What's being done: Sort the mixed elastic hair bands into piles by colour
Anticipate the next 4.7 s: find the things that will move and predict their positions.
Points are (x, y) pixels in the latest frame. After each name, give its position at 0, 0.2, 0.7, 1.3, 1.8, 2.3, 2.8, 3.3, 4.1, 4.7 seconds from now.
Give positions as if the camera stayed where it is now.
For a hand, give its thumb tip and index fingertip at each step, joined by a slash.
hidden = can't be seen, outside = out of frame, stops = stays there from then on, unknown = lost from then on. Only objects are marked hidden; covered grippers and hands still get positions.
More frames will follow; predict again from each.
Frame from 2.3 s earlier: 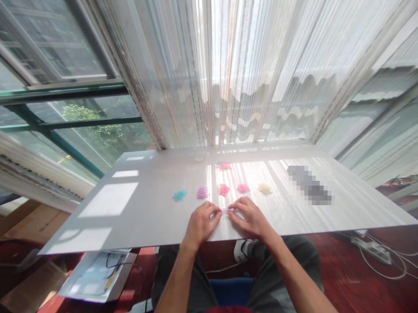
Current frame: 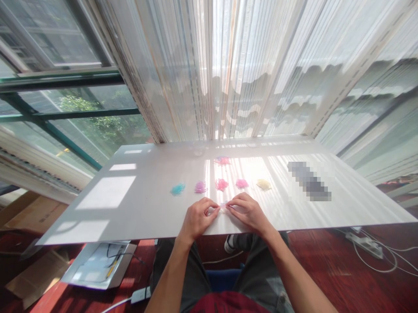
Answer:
coral pink hair band: (220, 207) (220, 207) (218, 188) (219, 183) hidden hidden hidden hidden hidden hidden
turquoise hair band: hidden hidden hidden hidden hidden hidden hidden (225, 204) (224, 204) (199, 194)
left hand: (218, 209)/(219, 211) (218, 209)/(219, 211) (215, 191)/(216, 191) (215, 186)/(216, 186) (216, 209)/(220, 203) (217, 207)/(219, 208) (221, 206)/(222, 206) (223, 207)/(224, 206) (223, 206)/(224, 205) (197, 196)/(198, 196)
right hand: (228, 207)/(226, 208) (229, 207)/(226, 208) (235, 199)/(233, 201) (235, 199)/(233, 202) (234, 200)/(231, 201) (229, 207)/(226, 205) (227, 207)/(225, 208) (229, 207)/(227, 207) (230, 206)/(228, 207) (233, 202)/(230, 204)

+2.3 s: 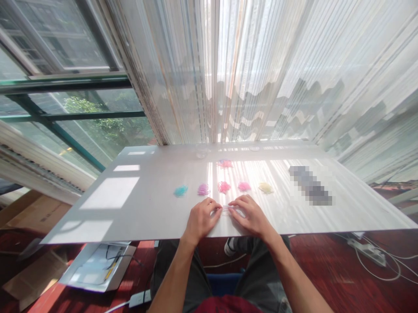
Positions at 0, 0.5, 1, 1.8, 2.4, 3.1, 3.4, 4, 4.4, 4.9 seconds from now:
turquoise hair band: hidden hidden (228, 206) (227, 206) (203, 196) (178, 188) hidden hidden hidden hidden
left hand: (220, 209)/(222, 210) (223, 208)/(225, 208) (226, 209)/(227, 208) (225, 208)/(226, 207) (200, 198)/(202, 198) (174, 189)/(173, 189) (211, 209)/(213, 203) (220, 216)/(220, 216) (217, 213)/(218, 217) (224, 208)/(226, 209)
right hand: (231, 209)/(228, 207) (230, 210)/(227, 210) (232, 209)/(229, 209) (232, 208)/(230, 209) (235, 204)/(233, 207) (236, 203)/(234, 206) (238, 203)/(233, 203) (232, 212)/(229, 209) (232, 209)/(229, 204) (234, 208)/(229, 207)

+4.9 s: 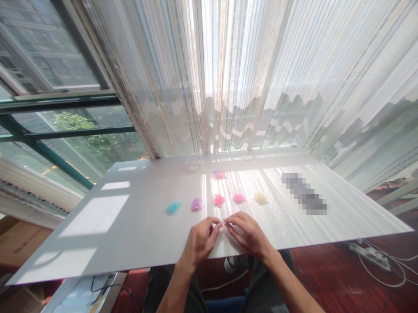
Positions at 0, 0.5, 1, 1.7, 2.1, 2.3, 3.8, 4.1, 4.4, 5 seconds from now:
yellow hair band: (224, 223) (246, 205) (262, 196) (265, 195) hidden hidden hidden hidden hidden hidden
left hand: (219, 224)/(221, 225) (219, 228)/(220, 230) (218, 230)/(221, 231) (216, 229)/(220, 229) (214, 236)/(221, 228) (215, 233)/(221, 226) (217, 226)/(220, 227) stops
right hand: (229, 224)/(224, 224) (247, 207)/(246, 208) (263, 192)/(263, 194) (267, 192)/(266, 195) (236, 221)/(233, 223) (229, 228)/(224, 227) stops

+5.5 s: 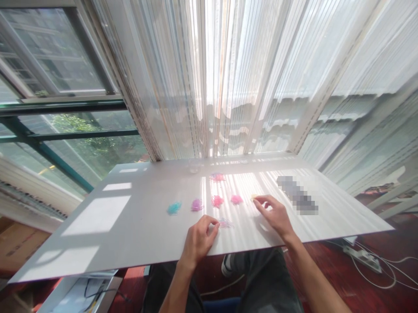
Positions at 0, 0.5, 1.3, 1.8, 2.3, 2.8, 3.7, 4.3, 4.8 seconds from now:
yellow hair band: hidden hidden hidden hidden hidden hidden (222, 224) (222, 225) (244, 206)
right hand: (251, 205)/(250, 205) (261, 198)/(261, 200) (263, 202)/(256, 196) (263, 204)/(254, 197) (254, 210)/(246, 205) (226, 225)/(222, 223) (225, 226)/(222, 227) (226, 226)/(223, 228) (245, 206)/(245, 208)

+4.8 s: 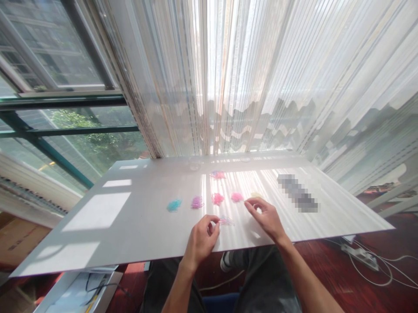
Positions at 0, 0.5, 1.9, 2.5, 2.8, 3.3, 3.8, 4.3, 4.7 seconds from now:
yellow hair band: (244, 203) (262, 196) hidden hidden hidden hidden hidden hidden hidden
purple hair band: hidden hidden hidden hidden hidden (221, 217) (222, 217) (235, 203) (237, 200)
right hand: (246, 202)/(245, 204) (264, 193)/(264, 197) (222, 220)/(220, 218) (222, 219)/(221, 220) (223, 218)/(223, 219) (225, 218)/(223, 220) (225, 218)/(224, 220) (236, 202)/(234, 203) (238, 197)/(237, 201)

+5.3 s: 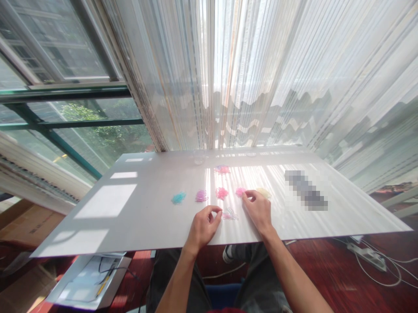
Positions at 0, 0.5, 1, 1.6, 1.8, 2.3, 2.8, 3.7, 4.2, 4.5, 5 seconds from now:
purple hair band: (242, 195) (203, 192) hidden hidden hidden hidden hidden hidden hidden hidden hidden
left hand: (221, 212)/(222, 213) (194, 209)/(195, 209) (192, 206)/(193, 200) (222, 214)/(224, 213) (223, 214)/(225, 216) (225, 213)/(227, 214) (226, 215)/(227, 215) (226, 215)/(228, 215) (227, 216)/(228, 214) (226, 217)/(228, 216) (227, 217)/(227, 218)
right hand: (244, 191)/(243, 196) (205, 192)/(204, 195) (215, 191)/(214, 196) (234, 213)/(232, 213) (232, 216)/(232, 216) (234, 214)/(231, 214) stops

